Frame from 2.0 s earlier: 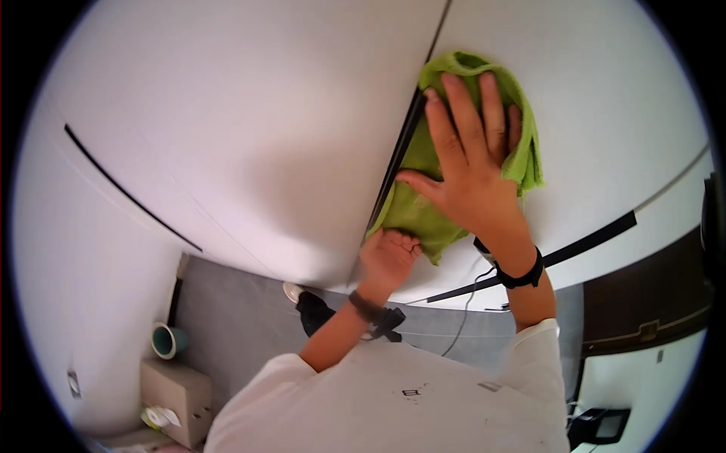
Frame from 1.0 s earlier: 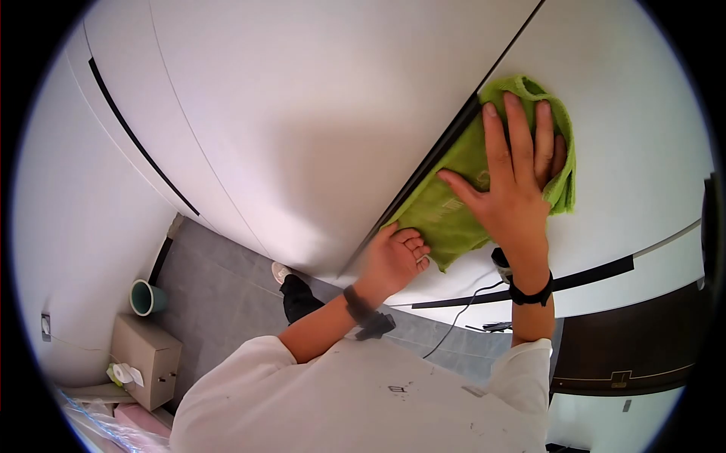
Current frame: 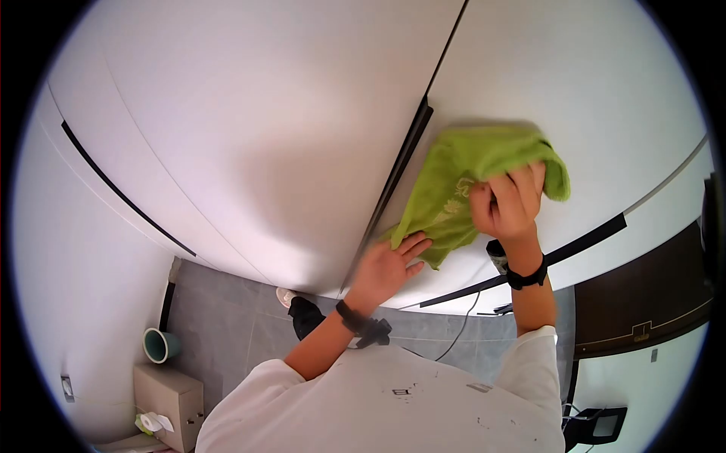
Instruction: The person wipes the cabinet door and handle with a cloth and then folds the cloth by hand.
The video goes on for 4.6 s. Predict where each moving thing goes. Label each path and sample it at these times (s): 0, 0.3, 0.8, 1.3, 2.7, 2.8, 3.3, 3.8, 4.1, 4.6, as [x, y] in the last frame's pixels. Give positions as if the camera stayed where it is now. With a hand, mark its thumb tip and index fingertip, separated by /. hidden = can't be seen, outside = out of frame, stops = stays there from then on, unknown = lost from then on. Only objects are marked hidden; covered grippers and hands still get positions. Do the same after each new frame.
green cleaning cloth: [467, 181] [481, 166] [461, 163] [467, 161] [463, 158] [462, 159] [457, 141] [444, 155] [457, 172] [431, 200]
left hand: [385, 238]/[415, 229] [395, 240]/[412, 222] [389, 236]/[403, 227] [392, 229]/[418, 238] [398, 224]/[406, 200] [396, 223]/[404, 194] [391, 231]/[399, 215] [354, 219]/[359, 238] [372, 215]/[372, 237] [366, 249]/[380, 227]
right hand: [487, 177]/[481, 155] [504, 144]/[508, 115] [454, 147]/[454, 128] [456, 144]/[468, 115] [432, 149]/[442, 102] [431, 151]/[440, 103] [423, 139]/[427, 76] [402, 151]/[408, 85] [419, 165]/[437, 117] [399, 196]/[416, 158]

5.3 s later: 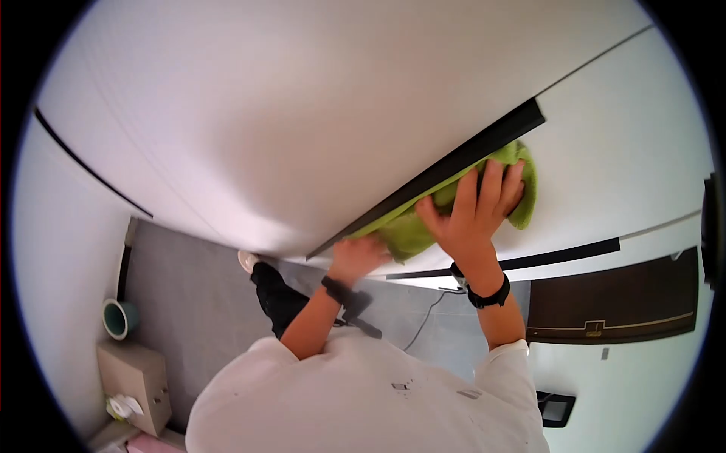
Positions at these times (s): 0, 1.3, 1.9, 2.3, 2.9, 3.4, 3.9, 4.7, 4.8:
left hand: [355, 244]/[367, 233] [350, 243]/[355, 239] [349, 248]/[353, 237] [350, 253]/[348, 244] [356, 252]/[365, 228] [349, 252]/[362, 229] [371, 255]/[377, 231] [349, 246]/[355, 237] [342, 244]/[351, 236]
right hand: [426, 184]/[469, 156] [466, 168]/[477, 159] [467, 168]/[474, 171] [452, 183]/[482, 153] [455, 171]/[481, 154] [475, 183]/[499, 163] [471, 160]/[495, 144] [474, 154]/[503, 150] [479, 146]/[507, 140]

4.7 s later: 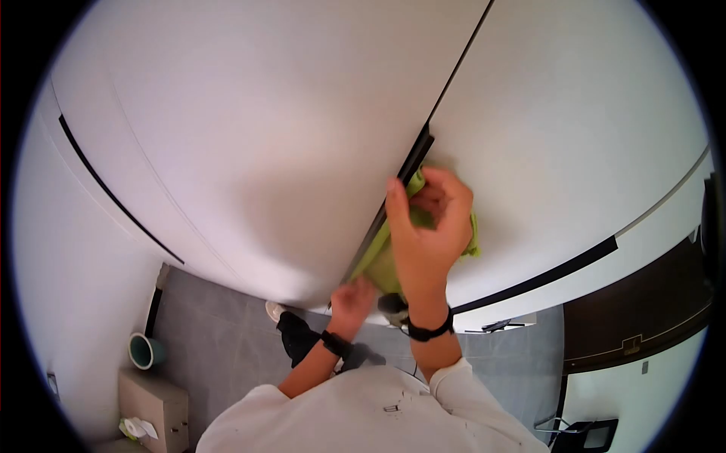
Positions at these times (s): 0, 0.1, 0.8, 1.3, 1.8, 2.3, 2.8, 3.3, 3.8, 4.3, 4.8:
green cleaning cloth: [411, 226] [404, 231] [407, 227] [402, 228] [403, 247] [426, 224] [414, 231] [431, 229] [464, 252] [435, 223] [435, 217]
left hand: [348, 285]/[353, 278] [341, 284]/[348, 277] [392, 274]/[401, 247] [374, 251]/[372, 247] [354, 281]/[349, 282] [383, 288]/[396, 270] [415, 241]/[390, 194] [440, 246]/[428, 171] [445, 264]/[470, 234] [421, 306]/[427, 267] [398, 262]/[423, 267]
right hand: [398, 184]/[423, 174] [397, 176]/[423, 165] [407, 215]/[439, 160] [407, 217]/[434, 160] [403, 221]/[426, 167] [423, 205]/[423, 158] [455, 416]/[473, 433] [392, 323]/[389, 322] [447, 253]/[457, 237] [449, 220]/[458, 175] [461, 197]/[478, 173]

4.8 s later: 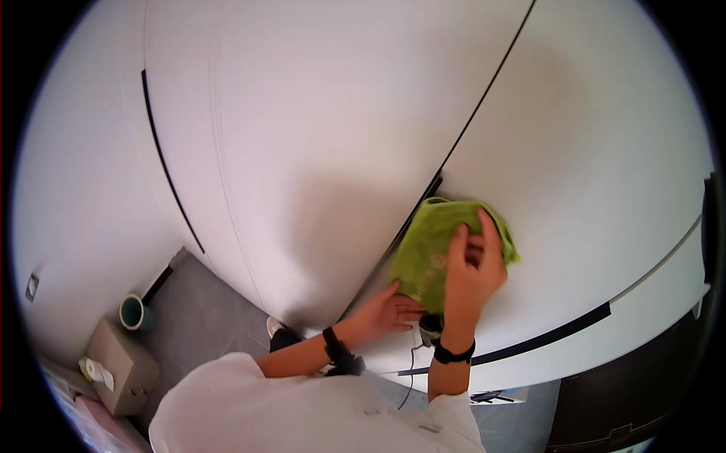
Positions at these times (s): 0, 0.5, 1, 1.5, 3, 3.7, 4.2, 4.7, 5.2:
green cleaning cloth: [440, 249] [478, 296] [487, 271] [489, 268] [349, 206] [357, 229] [348, 218] [346, 193] [349, 224]
left hand: [401, 288]/[423, 300] [432, 296]/[437, 276] [446, 266]/[463, 232] [466, 255]/[482, 235] [258, 183]/[258, 168] [251, 245]/[240, 244] [218, 229]/[205, 226] [234, 195]/[234, 192] [255, 220]/[249, 218]
right hand: [461, 228]/[477, 211] [504, 297]/[523, 294] [529, 305]/[549, 306] [500, 277]/[517, 272] [430, 191]/[443, 219] [429, 189]/[441, 213] [421, 188]/[431, 211] [426, 168]/[435, 201] [421, 185]/[427, 215]

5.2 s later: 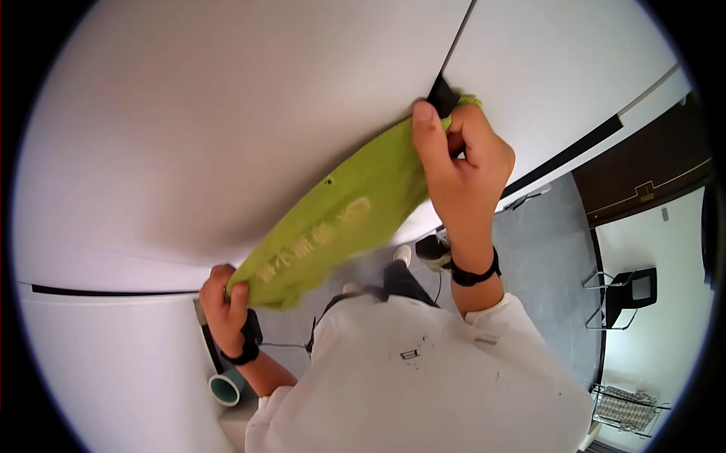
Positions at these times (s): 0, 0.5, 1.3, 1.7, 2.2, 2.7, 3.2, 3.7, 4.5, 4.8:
green cleaning cloth: [346, 210] [349, 244] [432, 210] [365, 205] [354, 240] [399, 263] [427, 255] [436, 241] [416, 244] [428, 246]
left hand: [244, 280]/[235, 279] [305, 287]/[298, 281] [354, 286]/[332, 279] [254, 284]/[236, 286] [260, 291]/[242, 298] [321, 289]/[330, 256] [418, 271]/[413, 273] [410, 246]/[418, 239] [386, 239]/[390, 228] [397, 241]/[402, 235]
right hand: [412, 110]/[442, 145] [372, 194]/[392, 208] [491, 131]/[504, 139] [422, 176]/[439, 143] [435, 185]/[440, 163] [429, 223]/[415, 207] [432, 233]/[424, 220] [476, 244]/[479, 231] [450, 262]/[450, 256] [460, 252]/[471, 226]

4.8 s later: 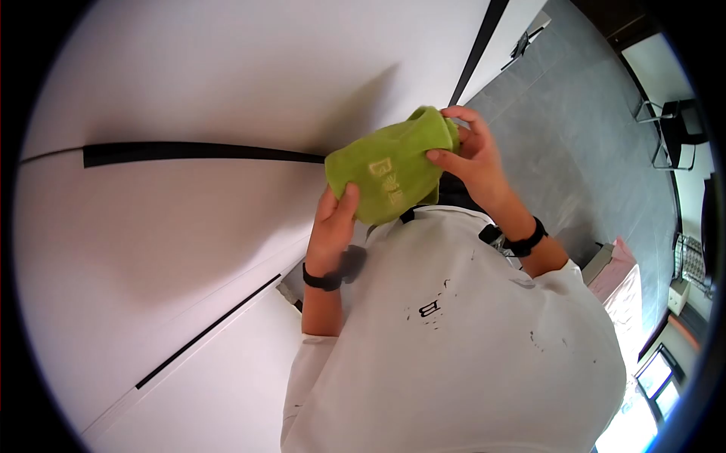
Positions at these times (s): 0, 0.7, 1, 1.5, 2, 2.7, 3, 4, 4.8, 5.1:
green cleaning cloth: [388, 168] [381, 187] [392, 170] [414, 168] [422, 179] [426, 195] [449, 146] [446, 176] [439, 170] [414, 181]
left hand: [347, 183]/[360, 167] [353, 210]/[342, 191] [369, 194]/[338, 151] [384, 174]/[347, 146] [406, 154]/[418, 148] [420, 164]/[425, 118] [390, 165]/[381, 137] [400, 157]/[419, 156] [413, 155]/[422, 146] [396, 151]/[401, 149]
right hand: [431, 157]/[434, 114] [431, 169]/[425, 141] [437, 142]/[410, 125] [458, 170]/[446, 149] [434, 203]/[415, 150] [430, 196]/[412, 157] [473, 134]/[446, 126] [442, 146]/[447, 138] [457, 148]/[457, 150] [444, 144]/[419, 149]

